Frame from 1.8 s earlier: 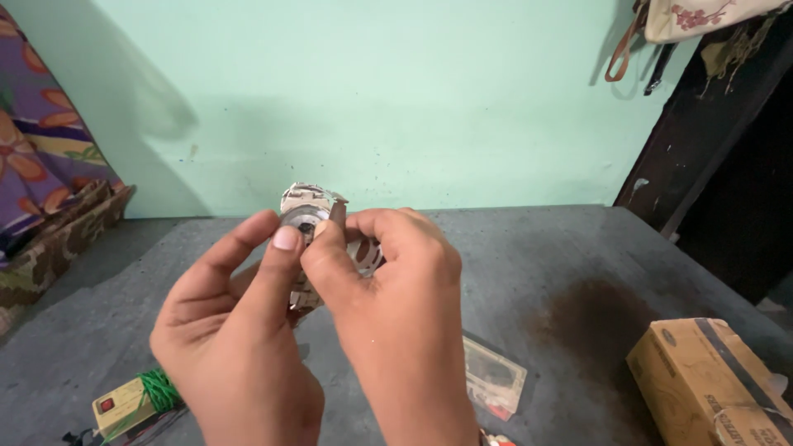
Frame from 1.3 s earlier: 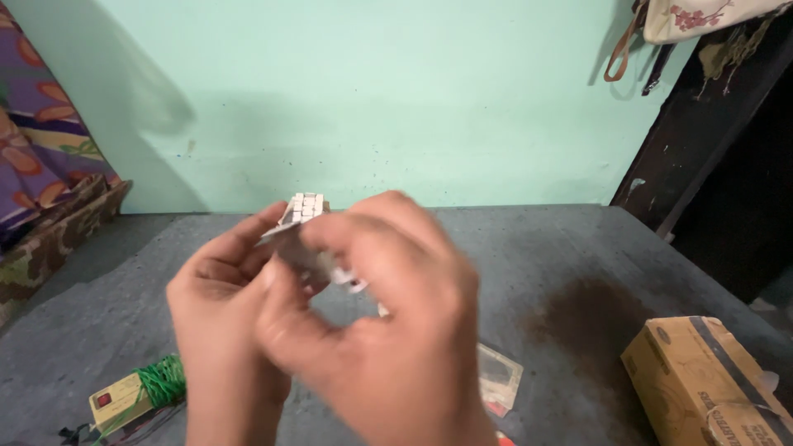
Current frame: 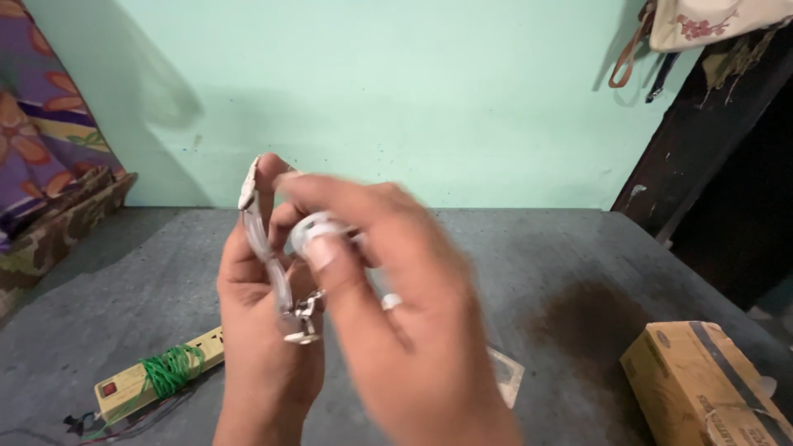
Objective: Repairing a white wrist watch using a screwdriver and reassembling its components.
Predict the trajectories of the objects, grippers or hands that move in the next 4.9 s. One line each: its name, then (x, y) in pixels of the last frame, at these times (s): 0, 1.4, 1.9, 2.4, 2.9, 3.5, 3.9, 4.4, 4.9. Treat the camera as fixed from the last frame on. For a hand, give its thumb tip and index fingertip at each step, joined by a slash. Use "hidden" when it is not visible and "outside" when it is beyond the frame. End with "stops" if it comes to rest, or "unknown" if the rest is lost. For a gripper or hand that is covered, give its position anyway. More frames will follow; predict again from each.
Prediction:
white wrist watch with link band: (273, 254) (323, 226) (313, 227) (329, 223) (316, 221) (300, 225) (306, 227) (308, 232) (316, 233)
white plastic spacer ring: (317, 235) (402, 206) (358, 205) (389, 197) (382, 213) (374, 224) (383, 222) (376, 205) (371, 213)
left hand: (314, 235)/(288, 171) (364, 249)/(287, 173) (360, 256)/(262, 168) (334, 249)/(289, 177) (331, 246)/(245, 174) (321, 252)/(228, 178) (319, 258)/(230, 183) (324, 246)/(213, 174) (338, 240)/(212, 185)
right hand: (313, 254)/(286, 187) (398, 228)/(418, 183) (373, 225)/(382, 200) (396, 211)/(407, 179) (387, 213)/(392, 190) (386, 223)/(387, 202) (380, 226)/(398, 177) (384, 204)/(399, 189) (378, 215)/(393, 210)

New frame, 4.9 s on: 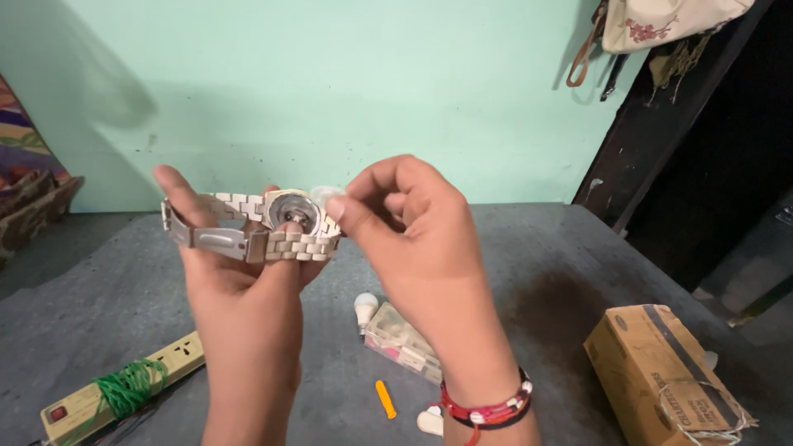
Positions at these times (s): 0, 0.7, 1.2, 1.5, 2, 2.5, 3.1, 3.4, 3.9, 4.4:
white wrist watch with link band: (273, 223) (282, 214) (270, 208) (278, 212) (284, 210) (257, 207) (258, 213) (261, 217) (257, 221) (261, 212)
white plastic spacer ring: (328, 199) (348, 179) (358, 165) (358, 151) hidden hidden hidden hidden hidden (349, 169)
left hand: (296, 230)/(153, 174) (301, 237)/(179, 167) (293, 235)/(130, 151) (302, 228)/(132, 147) (318, 239)/(135, 155) (300, 238)/(92, 147) (292, 249)/(105, 165) (313, 225)/(116, 162) (319, 245)/(112, 159) (322, 223)/(118, 157)
right hand: (335, 201)/(351, 197) (346, 198)/(362, 198) (351, 188)/(360, 174) (353, 193)/(344, 163) (364, 200)/(317, 172) (343, 220)/(282, 178) (341, 219)/(300, 192) (357, 211)/(319, 202) (355, 219)/(308, 219) (344, 174)/(359, 129)

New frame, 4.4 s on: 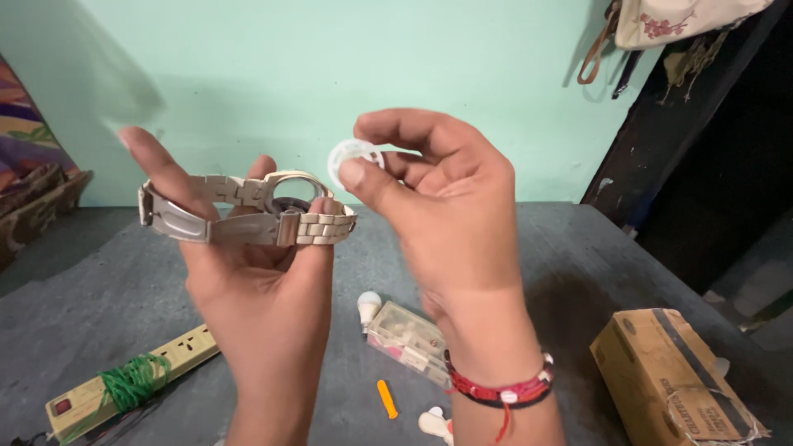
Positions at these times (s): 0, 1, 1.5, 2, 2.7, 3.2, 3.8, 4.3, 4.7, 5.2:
white wrist watch with link band: (269, 206) (274, 213) (270, 212) (279, 211) (281, 215) (287, 215) (280, 208) (288, 208) stops
white plastic spacer ring: (354, 165) (332, 159) (324, 183) (325, 195) (310, 199) (313, 194) (301, 184) (310, 190) (317, 193) (343, 153)
left hand: (328, 218)/(134, 149) (327, 221)/(133, 146) (325, 222)/(130, 146) (327, 230)/(158, 134) (332, 226)/(158, 143) (345, 225)/(164, 142) (288, 217)/(148, 151) (307, 219)/(169, 132) (302, 216)/(173, 137) (295, 210)/(170, 138)
right hand: (350, 169)/(364, 126) (350, 165)/(355, 137) (338, 187)/(340, 157) (330, 199)/(334, 179) (332, 200)/(329, 191) (335, 185)/(334, 178) (343, 194)/(318, 174) (335, 217)/(335, 217) (329, 203)/(313, 146) (353, 174)/(357, 142)

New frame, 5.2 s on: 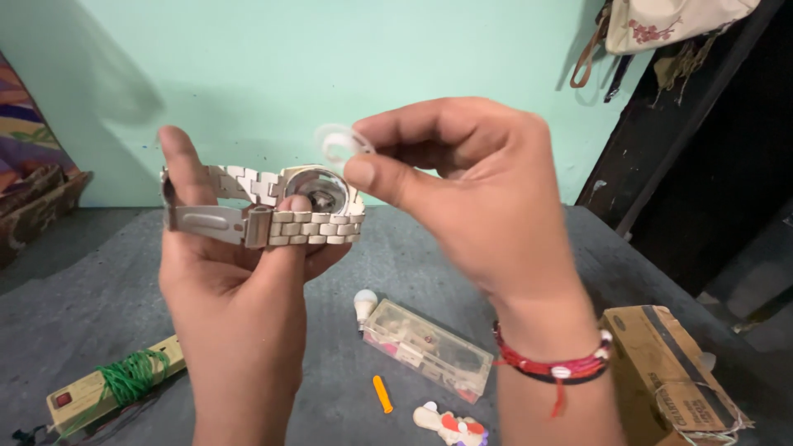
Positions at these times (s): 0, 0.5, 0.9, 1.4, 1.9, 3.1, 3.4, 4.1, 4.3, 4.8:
white wrist watch with link band: (287, 203) (282, 209) (287, 208) (285, 210) (302, 211) (303, 212) (315, 213) (299, 212) (285, 211) (293, 202)
white plastic spacer ring: (343, 149) (342, 176) (342, 189) (340, 183) (352, 190) (344, 203) (349, 205) (327, 194) (313, 190) (316, 215)
left hand: (295, 206)/(171, 133) (300, 206)/(166, 124) (302, 214)/(180, 129) (304, 212)/(207, 136) (342, 235)/(267, 137) (316, 226)/(256, 143) (321, 237)/(271, 137) (322, 214)/(272, 145) (302, 220)/(249, 158) (284, 208)/(254, 178)
right hand: (353, 169)/(358, 138) (357, 178)/(358, 152) (355, 187)/(353, 165) (355, 186)/(359, 163) (367, 194)/(367, 162) (359, 209)/(372, 203) (366, 209)/(380, 198) (351, 208)/(352, 184) (339, 271)/(317, 205) (336, 203)/(342, 158)

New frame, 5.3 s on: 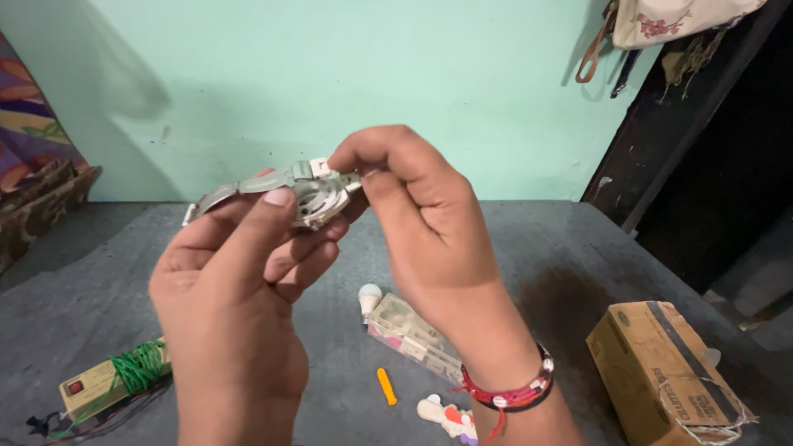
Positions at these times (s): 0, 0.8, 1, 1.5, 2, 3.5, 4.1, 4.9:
white wrist watch with link band: (297, 196) (316, 201) (321, 205) (319, 192) (307, 199) (311, 186) (317, 182) (304, 182)
white plastic spacer ring: (318, 201) (329, 204) (336, 207) (330, 197) (327, 191) (331, 172) (346, 166) (323, 197)
left hand: (277, 198)/(288, 189) (272, 193)/(292, 189) (285, 201)/(290, 180) (291, 203)/(286, 182) (281, 193)/(282, 174) (308, 211)/(289, 176) (331, 250)/(280, 190) (330, 239)/(288, 179)
right hand: (367, 164)/(341, 161) (365, 172)/(355, 151) (383, 168)/(373, 143) (348, 233)/(335, 206) (363, 177)/(339, 170) (351, 190)/(354, 179) (382, 185)/(387, 167) (354, 205)/(343, 190)

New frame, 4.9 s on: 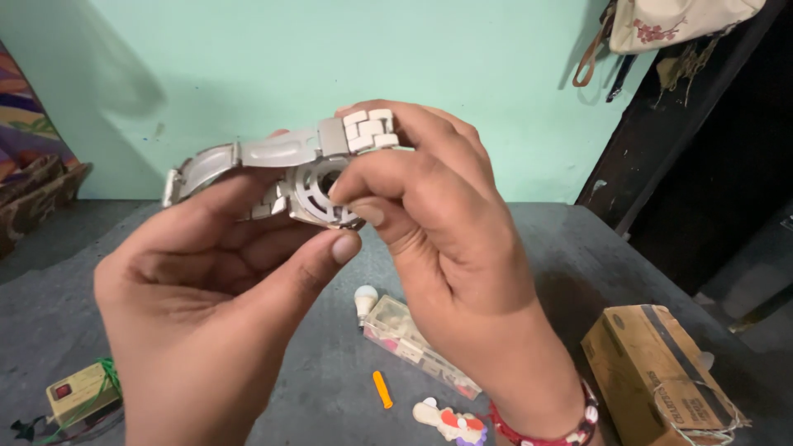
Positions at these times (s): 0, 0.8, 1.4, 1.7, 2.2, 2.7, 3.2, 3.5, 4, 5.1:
white wrist watch with link band: (305, 176) (312, 183) (308, 189) (310, 196) (311, 201) (300, 207) (304, 198) (311, 192) (303, 206) (315, 216)
white plastic spacer ring: (325, 191) (338, 198) (339, 182) (340, 176) (337, 184) (332, 179) (327, 175) (335, 168) (331, 217) (342, 233)
left hand: (330, 236)/(287, 172) (340, 238)/(299, 174) (305, 201)/(286, 166) (314, 227)/(260, 145) (321, 217)/(257, 151) (301, 222)/(261, 179) (321, 219)/(225, 136) (319, 209)/(227, 119) (318, 221)/(270, 169) (335, 242)/(250, 146)
right hand: (356, 201)/(346, 184) (383, 206)/(356, 181) (367, 203)/(392, 119) (364, 219)/(397, 101) (375, 226)/(458, 168) (353, 196)/(344, 177) (364, 222)/(368, 164) (383, 208)/(402, 111) (364, 179)/(351, 206) (362, 178)/(358, 97)

